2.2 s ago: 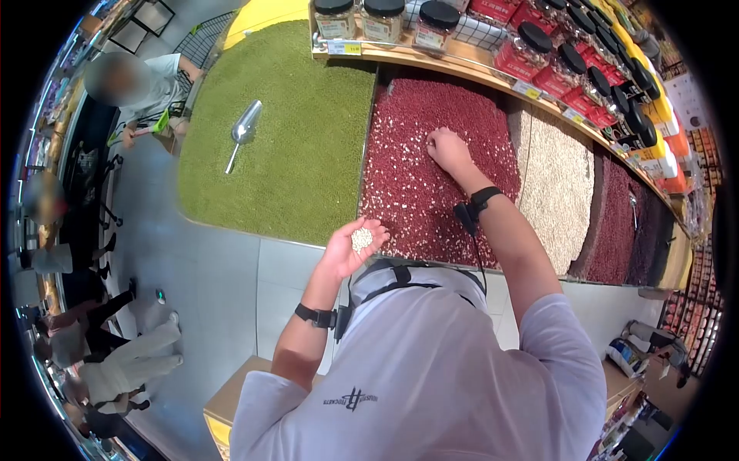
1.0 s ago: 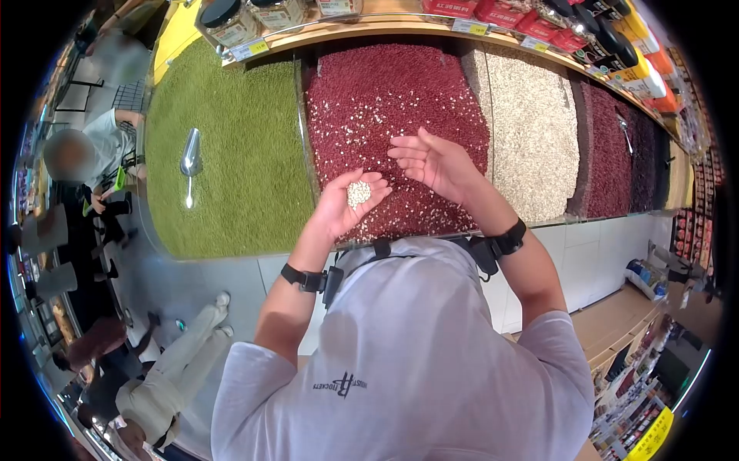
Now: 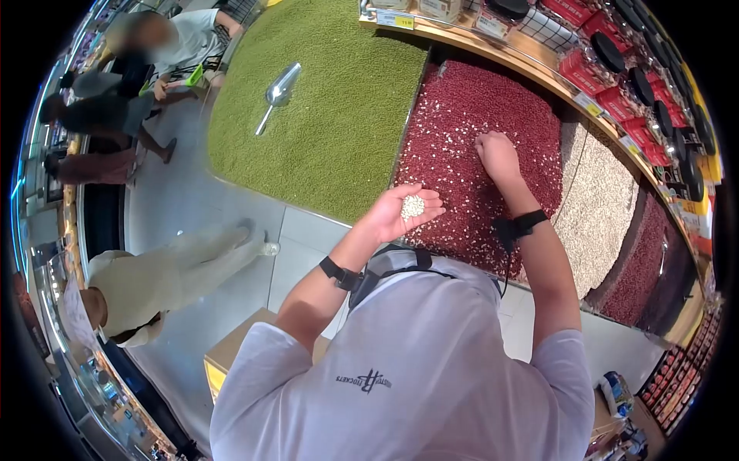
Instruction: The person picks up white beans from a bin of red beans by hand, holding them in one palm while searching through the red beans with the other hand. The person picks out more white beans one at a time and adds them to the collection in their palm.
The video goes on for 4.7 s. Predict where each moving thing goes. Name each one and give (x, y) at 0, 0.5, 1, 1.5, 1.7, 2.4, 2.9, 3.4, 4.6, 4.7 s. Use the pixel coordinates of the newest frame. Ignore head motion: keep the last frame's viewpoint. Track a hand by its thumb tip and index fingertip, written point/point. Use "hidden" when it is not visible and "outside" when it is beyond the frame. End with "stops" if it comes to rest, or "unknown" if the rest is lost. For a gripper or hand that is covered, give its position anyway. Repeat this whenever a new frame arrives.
handful of white beans: (412, 206) (430, 210) (440, 217) (411, 224) (404, 226) (416, 220) (408, 216) (403, 211) (414, 213) (416, 212)
left hand: (417, 182)/(433, 192) (438, 187)/(452, 199) (447, 190)/(466, 208) (417, 200)/(434, 207) (410, 204)/(425, 208) (421, 194)/(438, 207) (413, 192)/(422, 202) (408, 187)/(418, 197) (422, 189)/(431, 200) (422, 189)/(432, 200)
right hand: (479, 142)/(483, 142) (493, 171)/(485, 170) (495, 198)/(481, 197) (488, 189)/(490, 184) (480, 189)/(484, 184) (449, 211)/(446, 203) (449, 148)/(451, 144) (444, 147)/(443, 143) (483, 159)/(476, 155) (478, 165)/(475, 161)

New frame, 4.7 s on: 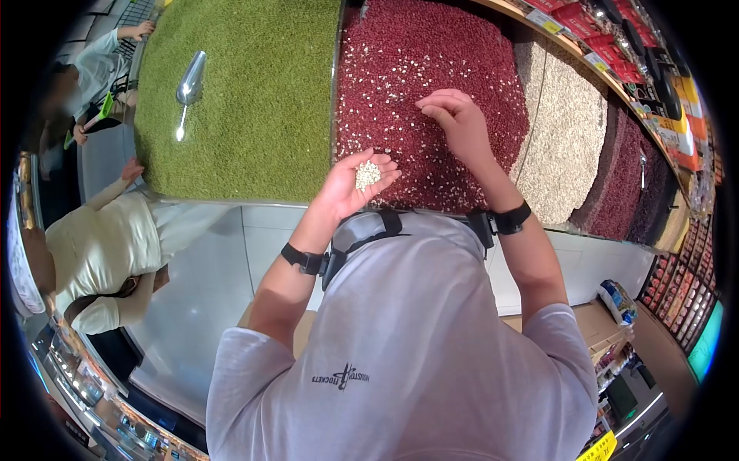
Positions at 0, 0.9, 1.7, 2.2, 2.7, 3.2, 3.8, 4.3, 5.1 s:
handful of white beans: (367, 174) (357, 175) (360, 179) (362, 177) (330, 196) (338, 201) (375, 213) (463, 207) (460, 211)
left hand: (367, 146)/(383, 156) (356, 148)/(372, 156) (361, 151)/(374, 160) (363, 149)/(379, 156) (325, 171)/(340, 172) (332, 177)/(347, 179) (369, 188)/(384, 188) (461, 182)/(479, 181) (457, 188)/(471, 189)
right hand: (428, 105)/(422, 101) (415, 122)/(416, 118) (414, 124)/(417, 120) (402, 165)/(401, 155) (375, 188)/(372, 184) (381, 189)/(380, 186) (443, 160)/(431, 155) (497, 186)/(482, 180) (507, 183)/(504, 183)

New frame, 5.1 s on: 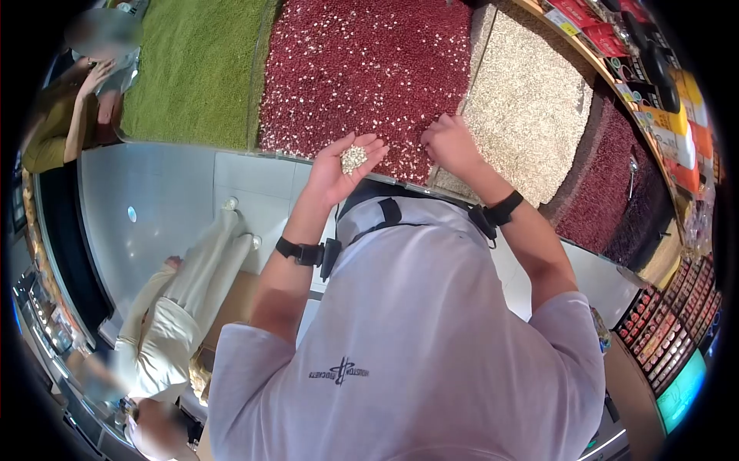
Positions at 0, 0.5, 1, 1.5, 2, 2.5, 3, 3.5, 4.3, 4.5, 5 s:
handful of white beans: (353, 158) (353, 169) (341, 181) (340, 180) (359, 146) (351, 143) (356, 138) (350, 136) (354, 134) (345, 139) (330, 154)
left hand: (351, 131)/(370, 135) (352, 143)/(370, 146) (336, 154)/(355, 156) (335, 153)/(355, 154) (352, 121)/(371, 121) (348, 114)/(369, 117) (354, 109)/(371, 113) (346, 106)/(368, 110) (349, 106)/(371, 104) (341, 113)/(362, 113) (324, 130)/(342, 129)
right hand: (432, 141)/(430, 142) (435, 164)/(438, 162) (427, 168)/(430, 168) (400, 119)/(399, 128) (364, 131)/(360, 133) (378, 108)/(369, 115) (371, 136)/(368, 131) (422, 69)/(406, 77) (364, 118)/(360, 114) (414, 63)/(414, 48) (433, 112)/(431, 107)

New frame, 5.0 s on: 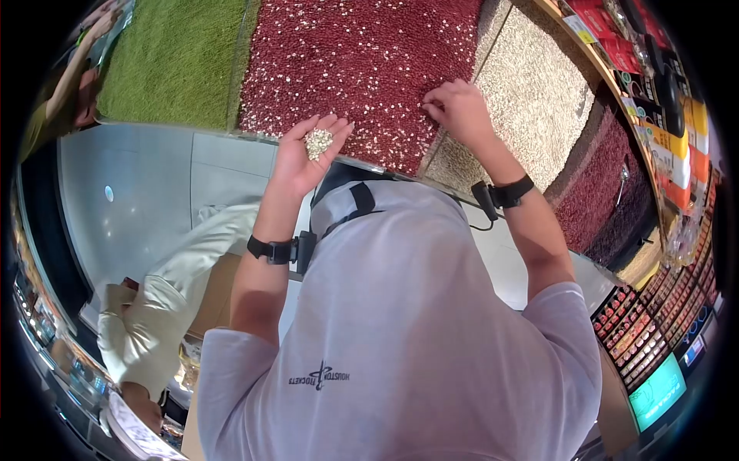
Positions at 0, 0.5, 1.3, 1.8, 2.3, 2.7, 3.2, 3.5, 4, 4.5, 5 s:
handful of white beans: (318, 142) (327, 141) (347, 135) (363, 137) (348, 147) (346, 149) (350, 148) (355, 145) (342, 149) stops
left hand: (312, 115)/(332, 115) (325, 115)/(340, 115) (346, 105)/(366, 110) (365, 106)/(386, 115) (346, 116)/(369, 124) (348, 119)/(366, 124) (350, 120)/(369, 126) (356, 114)/(381, 123) (344, 119)/(362, 125) (341, 120)/(353, 127) (340, 122)/(353, 129)
right hand: (432, 103)/(431, 97) (424, 106)/(423, 102) (439, 86)/(432, 81) (439, 95)/(437, 89) (426, 107)/(430, 104) (421, 108)/(424, 106) (433, 102)/(420, 104) (400, 123)/(390, 121) (442, 77)/(439, 67) (429, 123)/(429, 119) (425, 125)/(423, 119)

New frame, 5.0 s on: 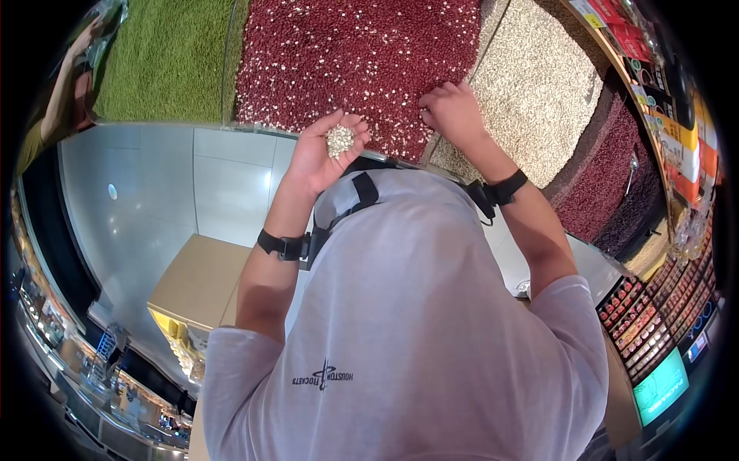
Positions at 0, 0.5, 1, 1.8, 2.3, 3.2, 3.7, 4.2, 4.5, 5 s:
handful of white beans: (339, 139) (338, 144) (352, 143) (305, 158) (227, 145) (240, 132) (259, 141) (271, 127) (277, 98) (290, 91)
left hand: (338, 109)/(351, 116) (336, 113)/(349, 120) (350, 110)/(373, 119) (299, 124)/(315, 131) (230, 110)/(238, 119) (245, 97)/(254, 108) (259, 102)/(271, 112) (275, 87)/(295, 95) (284, 58)/(305, 70) (303, 50)/(325, 59)
right hand: (429, 110)/(427, 104) (420, 105)/(416, 95) (416, 110)/(406, 86) (384, 106)/(384, 98) (368, 96)/(373, 87) (386, 93)/(389, 86) (386, 90)/(378, 84) (400, 88)/(390, 88) (418, 58)/(400, 50) (309, 86)/(299, 75)

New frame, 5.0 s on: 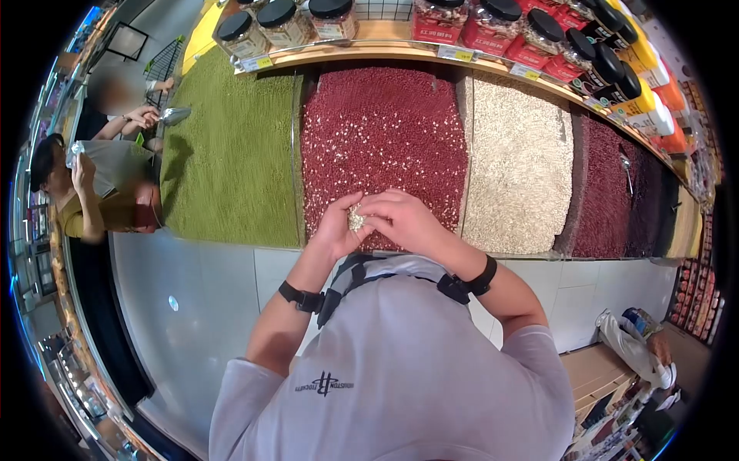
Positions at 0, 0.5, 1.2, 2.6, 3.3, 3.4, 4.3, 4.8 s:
handful of white beans: (356, 219) (351, 202) (347, 200) (364, 219) (356, 207) (354, 204) (347, 200) (360, 206)
left hand: (357, 191)/(372, 195) (349, 178)/(359, 181) (346, 177)/(352, 181) (365, 193)/(380, 199) (356, 182)/(364, 188) (354, 180)/(360, 185) (347, 177)/(356, 181) (363, 183)/(370, 190)
right hand: (372, 217)/(364, 211) (432, 141)/(428, 137) (439, 121)/(439, 114) (407, 178)/(398, 175) (438, 156)/(438, 152) (439, 152)/(438, 148) (424, 139)/(424, 137) (418, 163)/(414, 158)

